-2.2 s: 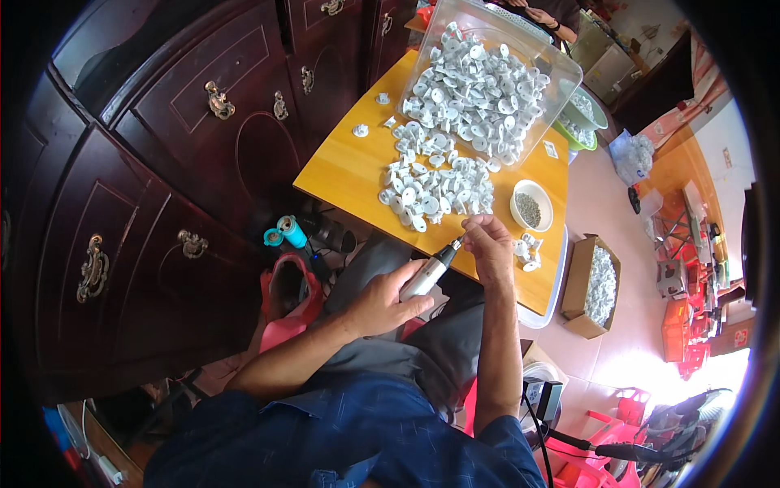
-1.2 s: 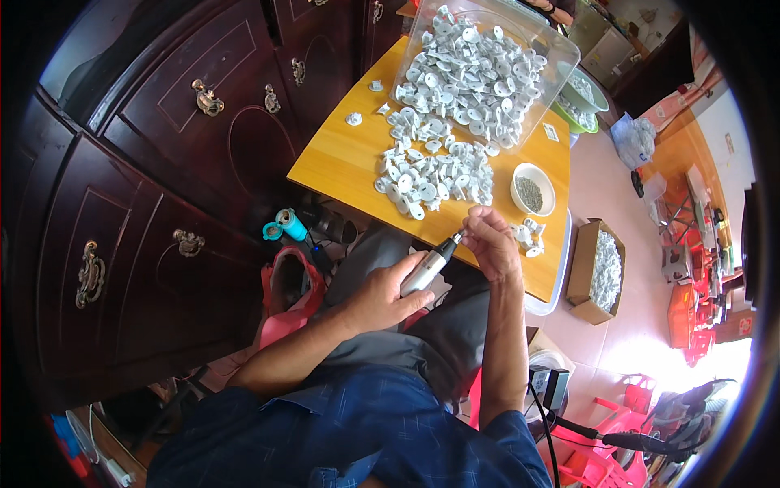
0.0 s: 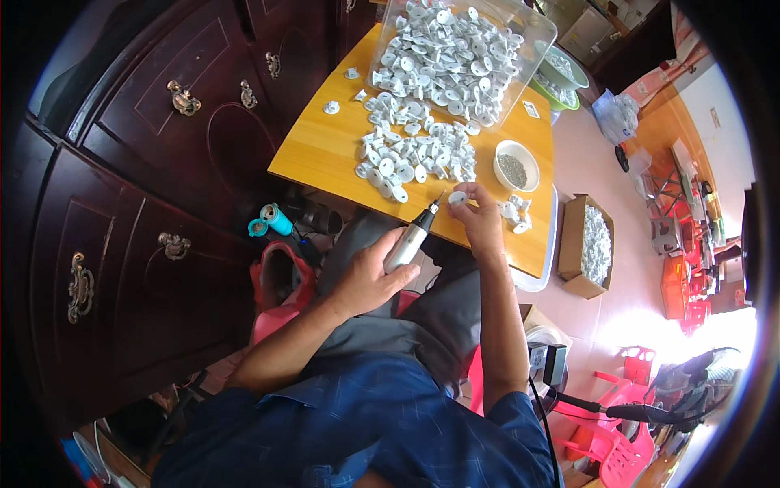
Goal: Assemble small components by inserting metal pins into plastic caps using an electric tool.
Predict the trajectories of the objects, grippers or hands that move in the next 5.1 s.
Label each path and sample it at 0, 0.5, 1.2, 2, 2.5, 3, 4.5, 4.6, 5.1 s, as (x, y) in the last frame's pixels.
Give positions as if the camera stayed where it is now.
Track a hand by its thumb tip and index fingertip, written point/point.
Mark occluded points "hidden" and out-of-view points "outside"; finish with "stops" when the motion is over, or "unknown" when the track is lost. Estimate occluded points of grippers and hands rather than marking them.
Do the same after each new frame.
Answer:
white plastic cap: (458, 198) (457, 208) (455, 211) (453, 213) (451, 214) (513, 207) hidden hidden hidden
left hand: (416, 269)/(412, 231) (419, 278)/(415, 242) (418, 280)/(415, 246) (417, 278)/(414, 252) (418, 276)/(419, 253) (420, 280)/(419, 243) (414, 280)/(413, 246) (414, 281)/(412, 248) (418, 276)/(418, 236)
right hand: (453, 200)/(454, 192) (454, 205)/(453, 198) (451, 213)/(449, 202) (447, 217)/(447, 205) (446, 216)/(446, 206) (512, 210)/(513, 200) (503, 168)/(505, 166) (508, 160)/(509, 157) (472, 183)/(470, 180)

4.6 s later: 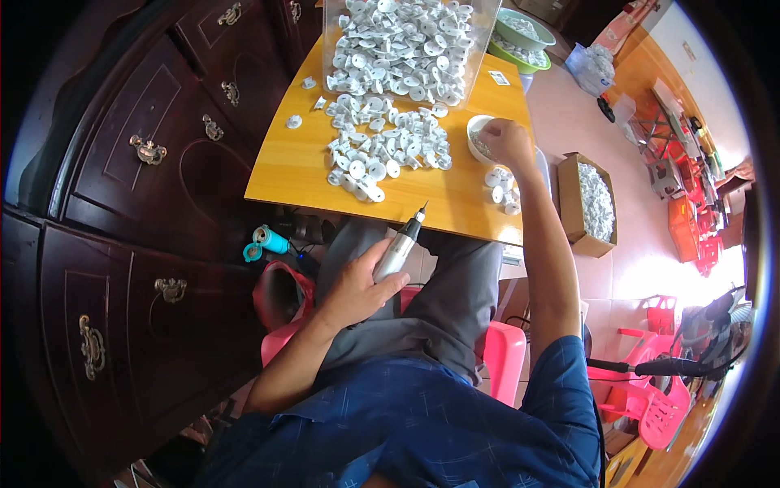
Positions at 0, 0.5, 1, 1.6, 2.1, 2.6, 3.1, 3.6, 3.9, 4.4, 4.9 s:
white plastic cap: hidden hidden hidden hidden hidden (443, 162) (455, 181) (446, 195) (441, 198) stops
left hand: (406, 279)/(399, 245) (408, 273)/(401, 232) (409, 276)/(400, 243) (407, 275)/(397, 233) (405, 269)/(392, 229) (405, 270)/(392, 230) (408, 272)/(395, 233) (410, 276)/(398, 235) stops
right hand: (484, 134)/(485, 132) (449, 166)/(446, 164) (435, 185)/(435, 183) (434, 188)/(433, 185) (437, 175)/(432, 168) (439, 173)/(446, 155) (451, 184)/(451, 179) (439, 197)/(436, 189) (435, 201)/(432, 190) stops

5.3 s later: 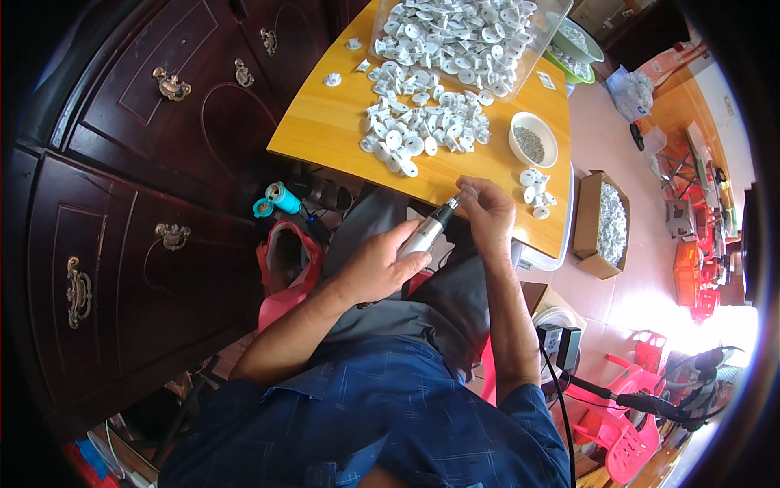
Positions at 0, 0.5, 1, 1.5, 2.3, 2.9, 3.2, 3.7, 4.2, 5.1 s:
silver electric screwdriver: (424, 234) (424, 234) (427, 235) (428, 234) (394, 203) (330, 190) (338, 195) (375, 185) (448, 196) (444, 180)
white plastic cap: (469, 190) (469, 191) (531, 181) hidden hidden hidden hidden hidden hidden hidden
large heap of white plastic caps: (424, 126) (424, 126) (424, 126) (424, 126) (424, 126) (432, 122) (442, 115) (449, 119) stops
left hand: (428, 258)/(427, 230) (430, 260)/(427, 231) (434, 263)/(432, 224) (434, 263)/(428, 238) (406, 217)/(400, 186) (344, 209)/(335, 181) (353, 216)/(341, 184) (393, 208)/(383, 176) (445, 227)/(449, 186) (448, 208)/(451, 178)
right hand: (461, 193)/(462, 178) (461, 193)/(461, 182) (523, 189)/(528, 178) unknown

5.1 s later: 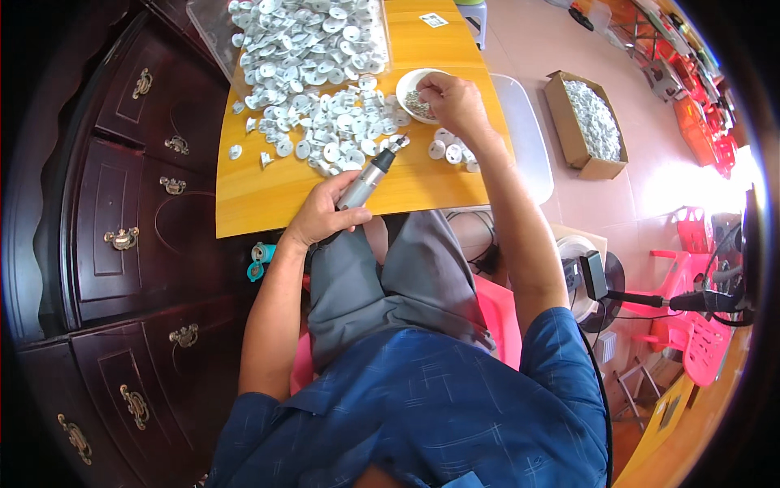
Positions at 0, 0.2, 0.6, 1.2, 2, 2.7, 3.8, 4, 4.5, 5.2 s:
white plastic cap: hidden hidden hidden hidden (400, 140) (400, 140) (400, 140) (400, 140) (424, 133) (426, 134)
small cluster of white plastic caps: (452, 150) (452, 150) hidden hidden (479, 144) (495, 105) hidden hidden hidden hidden
right hand: (425, 89)/(426, 87) (416, 90)/(417, 91) (414, 106)/(414, 102) (410, 117)/(408, 112) (432, 131)/(430, 131) (477, 122)/(473, 111) (433, 105)/(441, 104) (404, 133)/(412, 121) (421, 135)/(422, 127) (425, 133)/(423, 122)

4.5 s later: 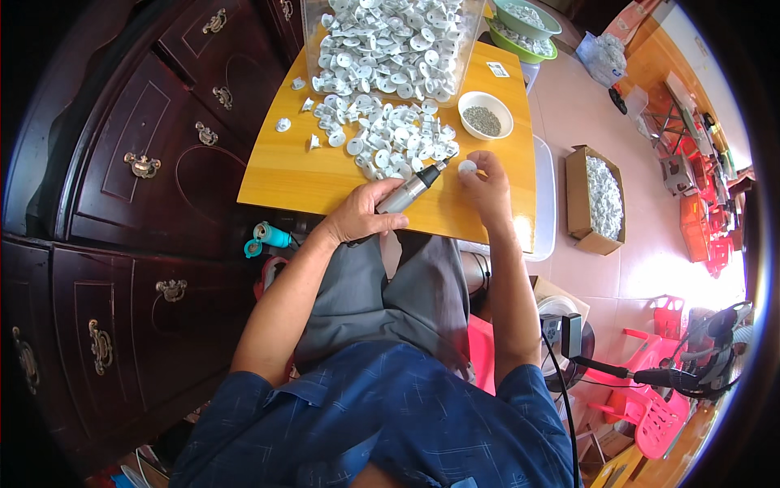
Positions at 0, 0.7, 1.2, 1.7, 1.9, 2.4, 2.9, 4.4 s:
white plastic cap: (467, 168) (466, 170) (466, 168) (465, 167) (465, 167) (465, 168) (465, 170) (504, 184)
right hand: (461, 169)/(463, 163) (464, 168)/(464, 158) (462, 166)/(460, 158) (460, 169)/(461, 158) (459, 171)/(461, 160) (459, 171)/(461, 161) (457, 173)/(461, 162) (481, 128)/(483, 124)

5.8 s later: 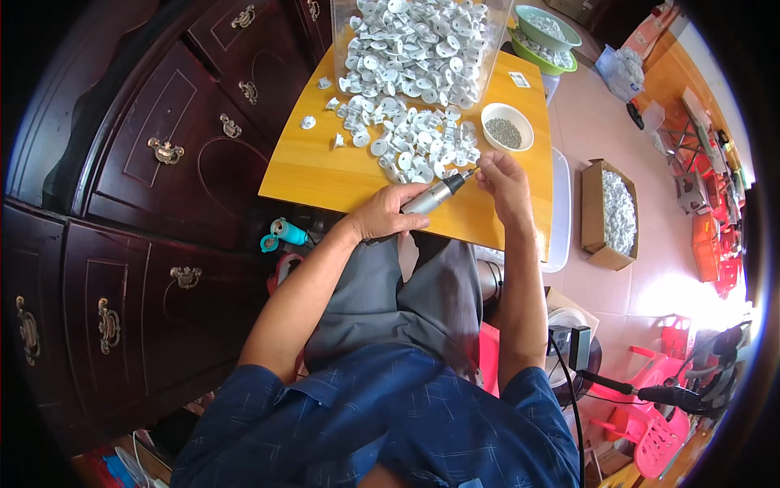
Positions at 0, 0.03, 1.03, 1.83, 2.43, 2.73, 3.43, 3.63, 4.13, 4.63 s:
white plastic cap: hidden hidden (469, 169) (485, 176) (485, 175) (485, 175) (485, 177) (484, 177) (498, 180) (505, 187)
right hand: (483, 159)/(482, 157) (483, 159)/(482, 157) (465, 167)/(469, 159) (481, 175)/(484, 165) (479, 177)/(482, 168) (478, 177)/(481, 168) (478, 179)/(481, 170) (477, 179)/(479, 171) (492, 182)/(495, 171) (513, 126)/(512, 122)

